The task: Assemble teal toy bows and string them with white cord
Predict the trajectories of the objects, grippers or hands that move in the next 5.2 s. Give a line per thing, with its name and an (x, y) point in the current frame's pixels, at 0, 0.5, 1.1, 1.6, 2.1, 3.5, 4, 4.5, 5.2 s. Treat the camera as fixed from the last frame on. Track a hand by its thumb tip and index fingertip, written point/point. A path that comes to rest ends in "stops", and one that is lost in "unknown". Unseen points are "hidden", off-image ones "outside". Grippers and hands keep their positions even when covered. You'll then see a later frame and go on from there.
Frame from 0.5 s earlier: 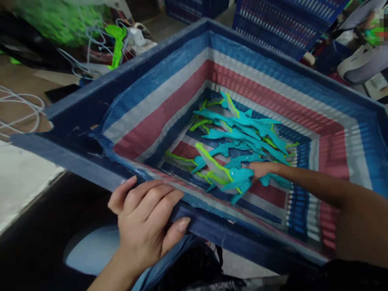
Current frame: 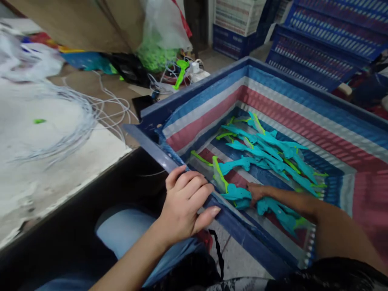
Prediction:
bunch of teal toy bows: (255, 200) (270, 200) hidden hidden hidden outside outside outside outside
right hand: (252, 208)/(245, 199) (261, 209)/(257, 201) unknown

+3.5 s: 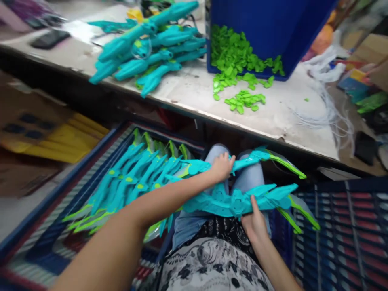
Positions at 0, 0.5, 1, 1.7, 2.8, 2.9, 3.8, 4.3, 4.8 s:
teal and green toy bow: (230, 166) (238, 161) (235, 159) (240, 156) (246, 153) (248, 154) (249, 156) stops
bunch of teal toy bows: (236, 203) (238, 202) (229, 207) (224, 207) stops
small green plastic cap: hidden hidden hidden (262, 110) (275, 126) (275, 126) (250, 156) (250, 157) hidden
left hand: (231, 174)/(235, 157) (236, 163)/(242, 152) (226, 185)/(225, 168) (237, 167)/(242, 153) (246, 157)/(247, 147) (247, 155)/(248, 148) (254, 151)/(250, 151) (250, 153)/(251, 147) (247, 163)/(248, 156)
right hand: (254, 195)/(247, 192) (242, 218)/(244, 210) (233, 215)/(231, 200) (259, 112)/(259, 114) (273, 128)/(270, 126) (273, 128)/(270, 126) (250, 157)/(250, 154) (250, 148)/(250, 143) (250, 111)/(250, 106)

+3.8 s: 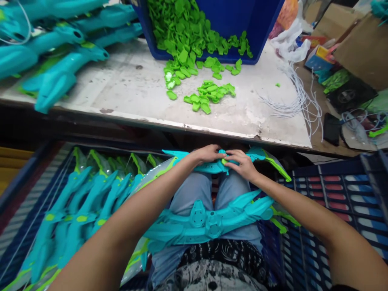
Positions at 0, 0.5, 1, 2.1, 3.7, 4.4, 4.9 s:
teal and green toy bow: (222, 162) (223, 162) (224, 166) (229, 166) hidden (214, 163) (213, 165)
small green plastic cap: hidden hidden (218, 106) (229, 166) hidden (213, 161) (212, 162)
white cord: hidden hidden hidden hidden hidden (309, 121) (305, 165)
left hand: (227, 156)/(223, 155) (223, 158)/(224, 150) (221, 171)/(222, 162) (233, 161)/(226, 165) unknown
right hand: (224, 164)/(223, 159) (222, 153)/(222, 146) (213, 108)/(213, 102) (230, 173)/(225, 169) (234, 212)/(238, 212) (311, 140)/(309, 136) (294, 191)/(291, 190)

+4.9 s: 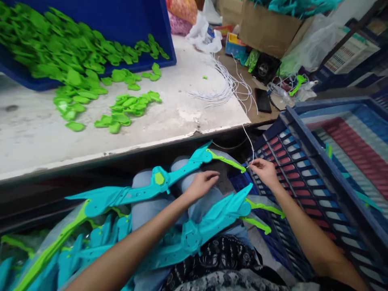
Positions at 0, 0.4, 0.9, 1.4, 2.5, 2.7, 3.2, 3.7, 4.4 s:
teal and green toy bow: (159, 180) (159, 178) (159, 179) (160, 179) (159, 178) (158, 178) (149, 185) (124, 200) (135, 214)
small green plastic cap: (159, 179) (159, 179) (159, 179) (159, 179) hidden hidden hidden hidden (149, 197)
white cord: (249, 139) (244, 145) (244, 148) (189, 178) (105, 229) (100, 230) (99, 231) (99, 254) outside
left hand: (217, 177)/(220, 176) (238, 174)/(242, 171) (246, 175)/(244, 178) (68, 187)/(73, 198) outside outside outside outside outside
right hand: (248, 165)/(248, 165) (247, 169)/(245, 171) (244, 173)/(243, 171) (243, 169)/(248, 151) (151, 188)/(134, 186) (150, 187)/(135, 184) (154, 187)/(136, 185) outside outside

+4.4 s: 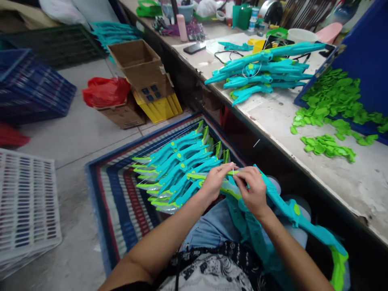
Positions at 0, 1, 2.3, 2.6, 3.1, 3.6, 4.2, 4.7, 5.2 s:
white cord: (258, 222) (254, 211) (256, 217) (256, 217) (275, 237) (282, 236) (286, 243) (280, 239) (279, 242)
left hand: (235, 167)/(237, 170) (231, 167)/(233, 169) (231, 182)/(232, 184) (229, 177)/(230, 179) (218, 180)/(219, 181) (232, 170)/(229, 171) (234, 171)/(232, 171) (234, 180)/(233, 184) (230, 182)/(230, 186)
right hand: (236, 176)/(233, 178) (246, 177)/(241, 169) (240, 182)/(238, 185) (242, 178)/(242, 182) (221, 188)/(218, 191) (233, 169)/(228, 171) (234, 169)/(230, 172) (233, 178)/(229, 180) (232, 179)/(229, 183)

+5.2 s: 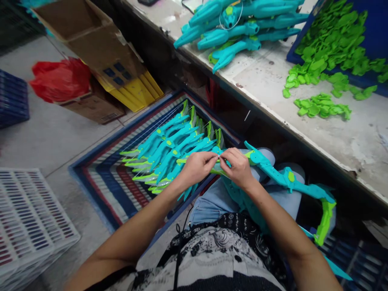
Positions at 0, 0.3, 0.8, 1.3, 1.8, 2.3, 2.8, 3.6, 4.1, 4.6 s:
teal and green toy bow: (290, 179) (296, 178) (291, 182) (290, 197) (286, 205) (287, 202) (301, 187) (144, 139) (186, 162) hidden
bunch of teal toy bows: (252, 207) (252, 207) (252, 207) (252, 207) (252, 207) (252, 207) (252, 207) (252, 207) (268, 220) (277, 208)
white cord: (273, 208) (270, 204) (253, 199) (278, 238) (290, 245) (293, 244) (310, 232) (151, 122) (172, 174) hidden
left hand: (220, 159)/(221, 164) (222, 161)/(223, 160) (327, 194)/(322, 178) (361, 232)/(340, 222) (379, 250)/(348, 238) (383, 244)/(355, 238) outside/(363, 219) (165, 141)/(165, 126) (209, 162)/(207, 160) unknown
right hand: (222, 156)/(219, 161) (240, 160)/(237, 161) (329, 212)/(331, 211) (351, 247)/(344, 231) (375, 279)/(347, 242) (378, 273)/(349, 235) outside/(371, 214) (289, 153)/(285, 139) (270, 217)/(269, 200) (289, 218)/(279, 190)

